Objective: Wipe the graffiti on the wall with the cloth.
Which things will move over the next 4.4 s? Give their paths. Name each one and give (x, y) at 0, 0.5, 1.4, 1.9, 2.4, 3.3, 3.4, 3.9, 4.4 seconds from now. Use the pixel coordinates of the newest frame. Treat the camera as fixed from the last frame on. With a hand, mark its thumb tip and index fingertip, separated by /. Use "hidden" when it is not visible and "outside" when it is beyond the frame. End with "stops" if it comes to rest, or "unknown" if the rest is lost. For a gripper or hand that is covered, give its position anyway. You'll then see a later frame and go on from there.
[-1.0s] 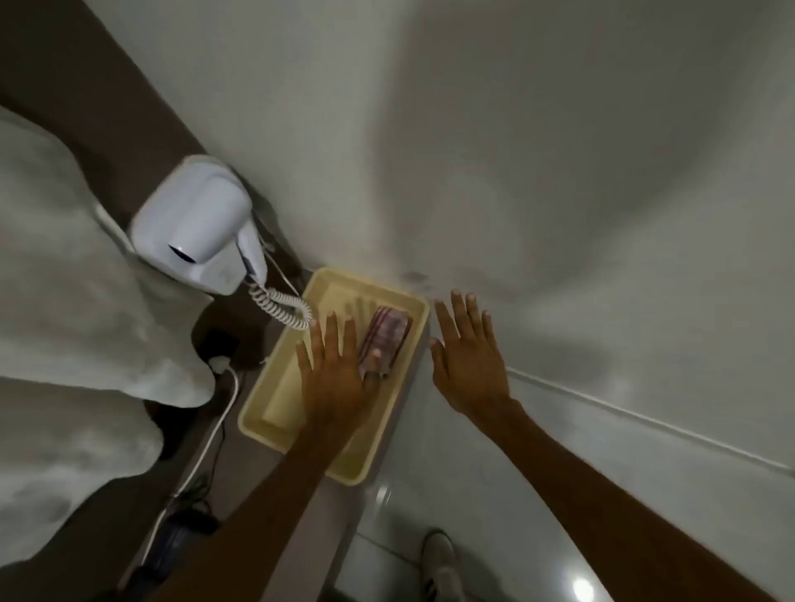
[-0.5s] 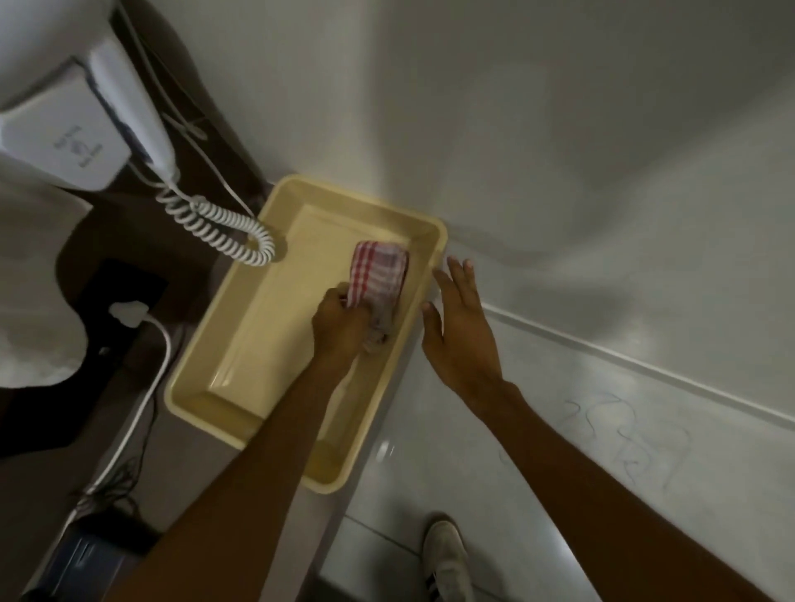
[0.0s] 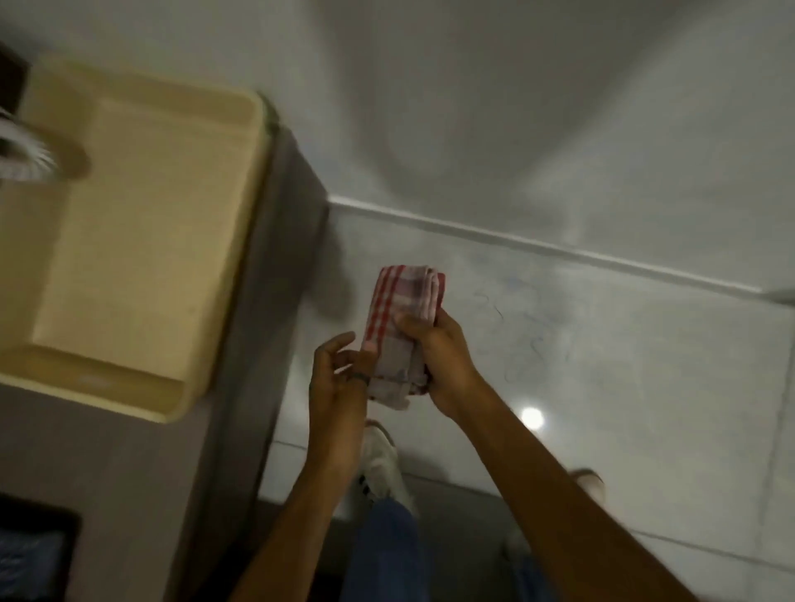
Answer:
red and white checked cloth: (402, 330) (548, 390) (531, 379) (588, 294) (496, 408) (454, 386) (459, 367) (505, 269) (430, 371)
left hand: (377, 348)/(352, 330) (421, 370)/(408, 345) (404, 336)/(391, 315) stops
right hand: (396, 322)/(396, 307) (527, 402)/(551, 379) (521, 398)/(531, 369) (575, 299)/(594, 278) (503, 421)/(483, 404) (463, 402)/(443, 386) (465, 378)/(446, 363) (489, 279)/(500, 255) (426, 391)/(418, 364)

